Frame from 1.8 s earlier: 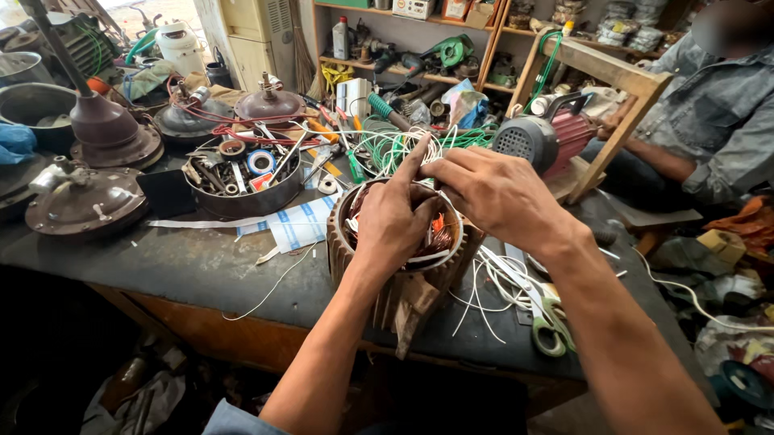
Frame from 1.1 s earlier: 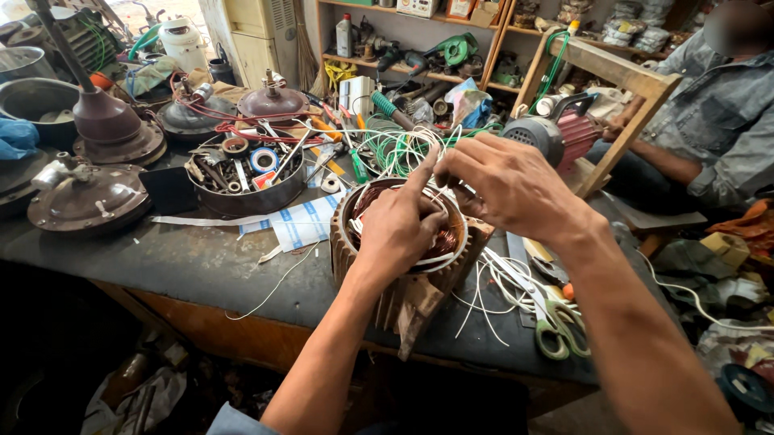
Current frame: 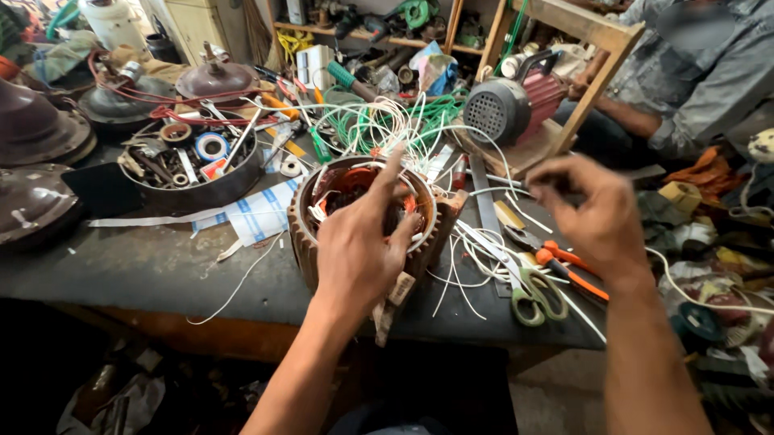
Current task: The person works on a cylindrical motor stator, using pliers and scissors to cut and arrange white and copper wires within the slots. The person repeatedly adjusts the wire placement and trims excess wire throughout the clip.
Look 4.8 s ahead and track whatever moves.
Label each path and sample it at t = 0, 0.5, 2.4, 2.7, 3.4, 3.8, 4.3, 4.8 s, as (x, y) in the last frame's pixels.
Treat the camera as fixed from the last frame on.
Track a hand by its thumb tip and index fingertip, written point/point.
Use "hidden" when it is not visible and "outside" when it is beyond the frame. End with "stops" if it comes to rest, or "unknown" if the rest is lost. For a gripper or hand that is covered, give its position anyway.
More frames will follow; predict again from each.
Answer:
green-handled scissors: (521, 277) (517, 271) hidden (561, 370) (570, 342) (588, 309) (564, 286) (552, 286)
short white insulation sleeve: hidden hidden hidden hidden (530, 206) (501, 229) (492, 232) (487, 241)
left hand: (415, 220)/(397, 145) (518, 362)/(539, 329) (587, 218)/(609, 203) (582, 214)/(606, 194) (535, 216)/(535, 188) (507, 231)/(494, 206) (497, 236)/(481, 213) (494, 241)/(477, 218)
right hand: (538, 192)/(536, 177) (526, 308)/(525, 271) unknown

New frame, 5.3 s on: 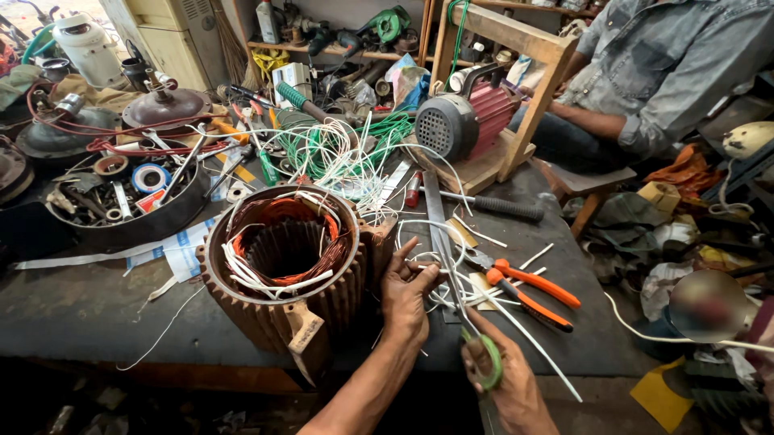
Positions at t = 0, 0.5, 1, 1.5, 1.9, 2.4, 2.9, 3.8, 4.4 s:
green-handled scissors: (468, 324) (479, 281) (453, 304) stops
short white insulation sleeve: (432, 268) (462, 303) (451, 334) (417, 223) (364, 186) (364, 191) (365, 192) (357, 197) (337, 216)
left hand: (435, 268)/(416, 240) (462, 305)/(446, 261) (451, 348)/(441, 283) (321, 243)/(297, 178) (327, 239)/(314, 181) (328, 239)/(311, 176) (328, 239)/(311, 176) (328, 241)/(313, 177) (319, 245)/(309, 177)
right hand: (470, 343)/(461, 313) (490, 303)/(498, 259) (470, 343)/(468, 317) (414, 241)/(421, 218) (362, 197)/(366, 171) (360, 200)/(370, 170) (357, 203)/(370, 175) (350, 210)/(363, 181) (335, 224)/(340, 193)

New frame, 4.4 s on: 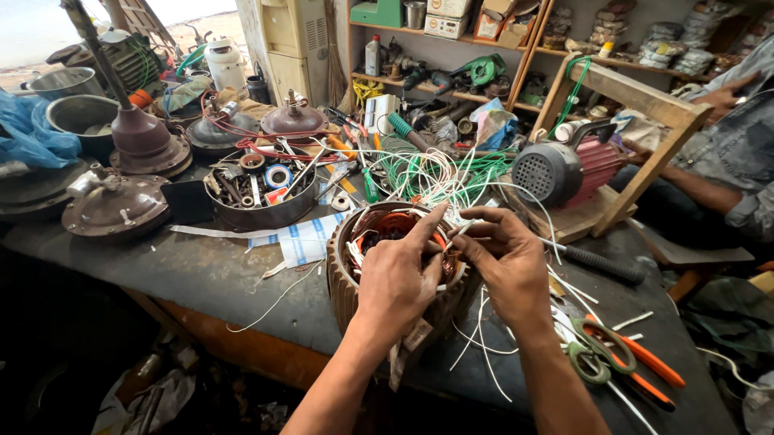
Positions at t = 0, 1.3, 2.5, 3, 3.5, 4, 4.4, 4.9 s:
short white insulation sleeve: (457, 234) (445, 246) (457, 253) stops
left hand: (440, 257)/(446, 196) (433, 254)/(430, 196) (450, 241)/(468, 187) (446, 240)/(459, 189) (444, 239)/(456, 189) (445, 238)/(450, 186) (445, 239)/(450, 187) (442, 239)/(444, 174)
right hand: (456, 241)/(463, 215) (453, 238)/(450, 229) (457, 232)/(467, 220) (459, 229)/(469, 224) (453, 229)/(455, 210) (461, 239)/(469, 212) (465, 247)/(453, 230) (465, 243)/(469, 234)

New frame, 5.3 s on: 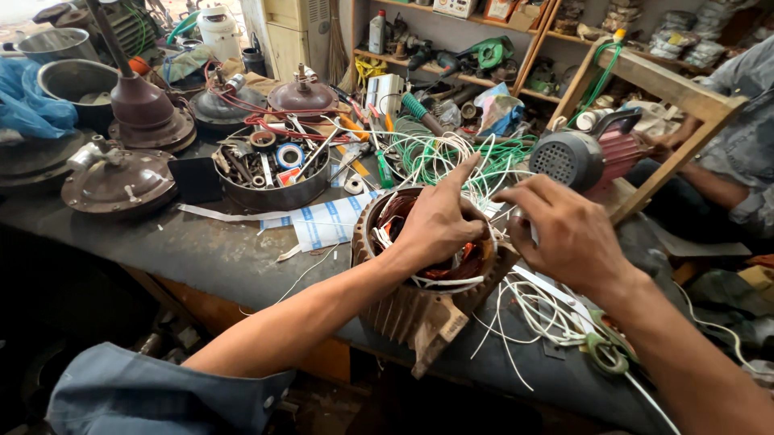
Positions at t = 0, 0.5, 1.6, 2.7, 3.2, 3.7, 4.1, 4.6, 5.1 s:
right hand: (510, 228)/(505, 210) (494, 227)/(492, 230) (508, 224)/(503, 213) (496, 232)/(496, 229) (507, 233)/(500, 218) (510, 218)/(506, 210) (496, 229)/(497, 229) (507, 239)/(503, 221) (509, 226)/(510, 214)

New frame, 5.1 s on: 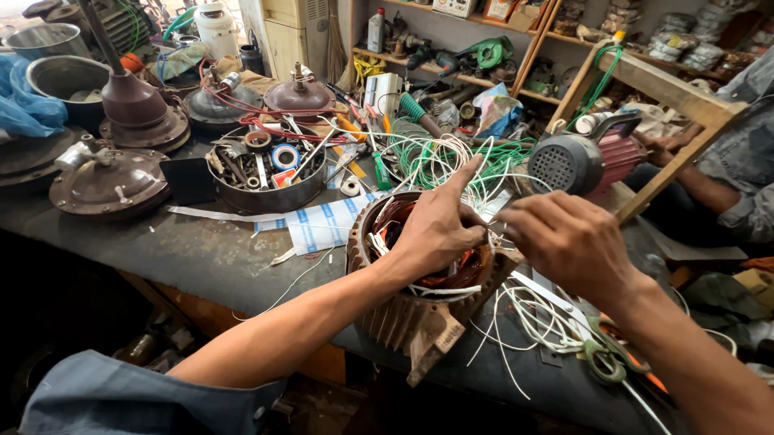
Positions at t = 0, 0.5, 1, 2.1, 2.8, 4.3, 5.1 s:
right hand: (506, 231)/(508, 219) (505, 224)/(501, 223) (497, 228)/(494, 234) (506, 239)/(504, 225) (500, 240)/(503, 229) (497, 233)/(495, 231) (500, 231)/(497, 230)

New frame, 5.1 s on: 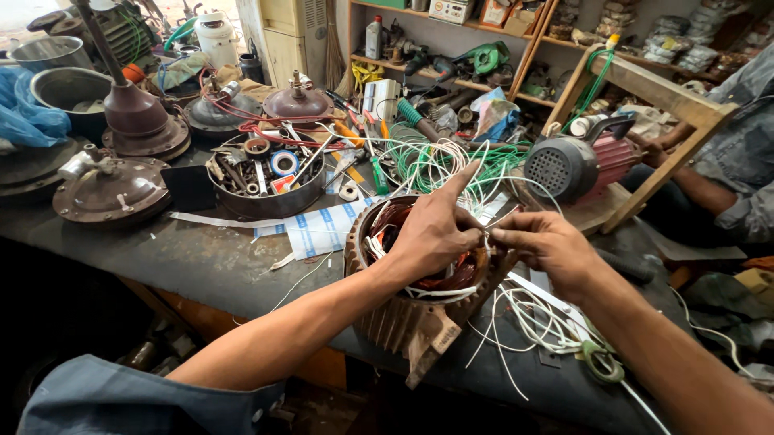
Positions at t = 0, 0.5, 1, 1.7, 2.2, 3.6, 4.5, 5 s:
orange-handled pliers: hidden hidden hidden hidden hidden (616, 329) (567, 253) (562, 258)
left hand: (473, 234)/(474, 157) (473, 235)/(475, 159) (472, 233)/(473, 157) (472, 233)/(475, 159) (473, 236)/(476, 163) (482, 234)/(492, 176) (480, 233)/(497, 166) (480, 233)/(497, 166)
right hand: (496, 233)/(493, 232) (501, 240)/(504, 231) (504, 239)/(505, 224) (502, 237)/(505, 225) (513, 231)/(510, 233) (639, 358)/(649, 332) (610, 283)/(599, 253) (604, 295)/(591, 262)

